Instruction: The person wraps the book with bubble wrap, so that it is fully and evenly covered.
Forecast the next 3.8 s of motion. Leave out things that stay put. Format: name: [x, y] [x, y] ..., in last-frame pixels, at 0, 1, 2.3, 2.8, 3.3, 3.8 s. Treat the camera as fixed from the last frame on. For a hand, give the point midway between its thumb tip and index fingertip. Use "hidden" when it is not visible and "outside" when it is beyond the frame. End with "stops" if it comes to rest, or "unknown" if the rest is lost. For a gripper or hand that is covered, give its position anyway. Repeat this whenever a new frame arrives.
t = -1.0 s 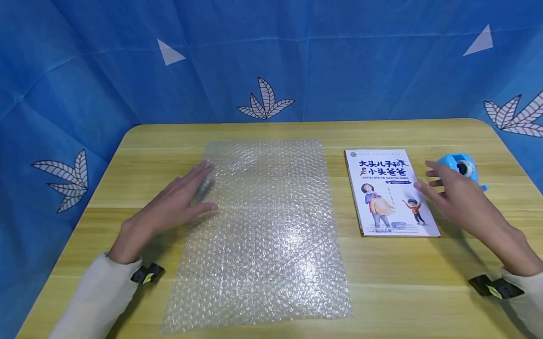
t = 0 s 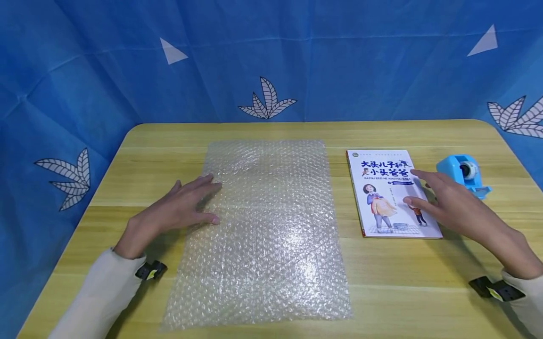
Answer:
clear bubble wrap sheet: [263, 226] [251, 225] [249, 215] stops
left hand: [223, 202] [221, 194] [229, 177] [285, 173] [343, 184] [359, 189]
right hand: [408, 186] [405, 182] [398, 199] stops

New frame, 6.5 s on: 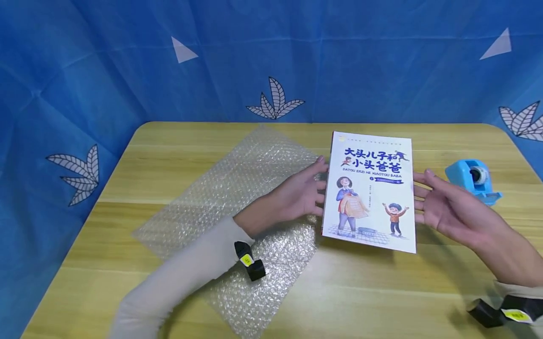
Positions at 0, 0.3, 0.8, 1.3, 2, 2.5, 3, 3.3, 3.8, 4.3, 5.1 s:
clear bubble wrap sheet: [253, 215] [253, 215] [253, 215] [253, 215] [253, 215] [253, 215] [253, 215] [254, 218] [275, 219] [311, 220] [334, 220]
white children's book: [370, 190] [344, 193] [300, 199] [269, 205] [246, 212] [246, 213] [245, 215] [247, 213] [270, 213] [307, 217] [331, 218]
left hand: [331, 160] [308, 165] [263, 181] [233, 192] [216, 198] [216, 201] [220, 218] [223, 222] [246, 220] [280, 219] [304, 220]

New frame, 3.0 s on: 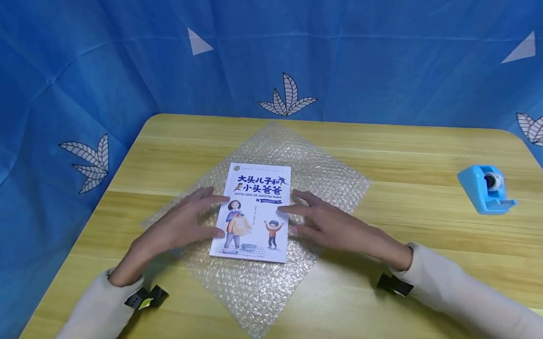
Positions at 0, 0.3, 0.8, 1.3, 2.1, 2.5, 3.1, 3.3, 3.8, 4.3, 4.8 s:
clear bubble wrap sheet: [263, 215] [265, 215] [286, 217] [322, 220] [344, 221] stops
white children's book: [255, 211] [256, 210] [280, 211] [317, 216] [341, 219] [344, 215] stops
left hand: [229, 214] [232, 217] [255, 217] [289, 217] [314, 219] [317, 219] [309, 212] [309, 221] [309, 261] [310, 261] [309, 249]
right hand: [287, 218] [292, 224] [314, 225] [347, 233] [371, 237] [372, 234] [372, 236] [371, 238] [371, 240] unknown

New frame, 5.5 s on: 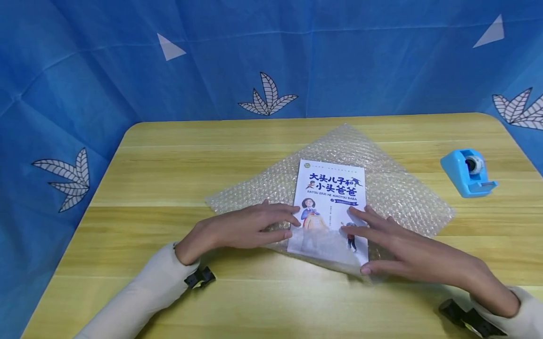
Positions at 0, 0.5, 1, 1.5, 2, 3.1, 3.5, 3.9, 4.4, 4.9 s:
left hand: [297, 229] [302, 213] [301, 224] [311, 226] [317, 234] stops
right hand: [353, 250] [350, 225] [345, 242] [344, 243] [344, 243] [345, 240] [346, 241] [347, 241] [348, 231] [346, 196]

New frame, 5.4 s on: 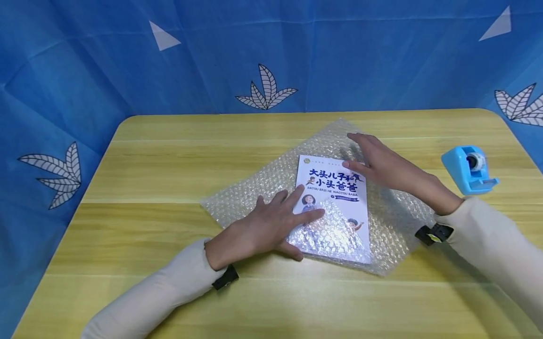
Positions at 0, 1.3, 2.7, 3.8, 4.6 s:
right hand: [346, 149] [356, 133] [348, 145] [343, 198] [340, 208]

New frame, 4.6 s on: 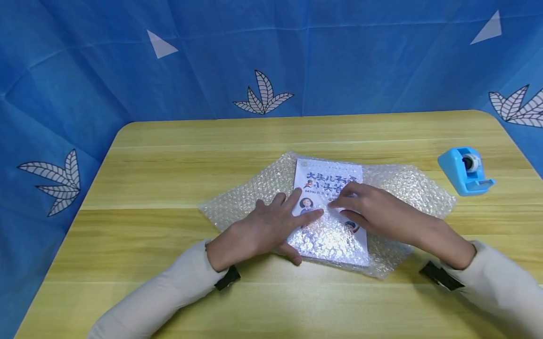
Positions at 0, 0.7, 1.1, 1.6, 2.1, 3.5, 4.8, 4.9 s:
clear bubble wrap sheet: [329, 209] [329, 210] [329, 210] [328, 210] [328, 211] [328, 210] [312, 211] [311, 210]
left hand: [315, 236] [320, 214] [321, 215] stops
right hand: [338, 211] [340, 216] [339, 216] [345, 216] [389, 184] [422, 171] [361, 163] [356, 164]

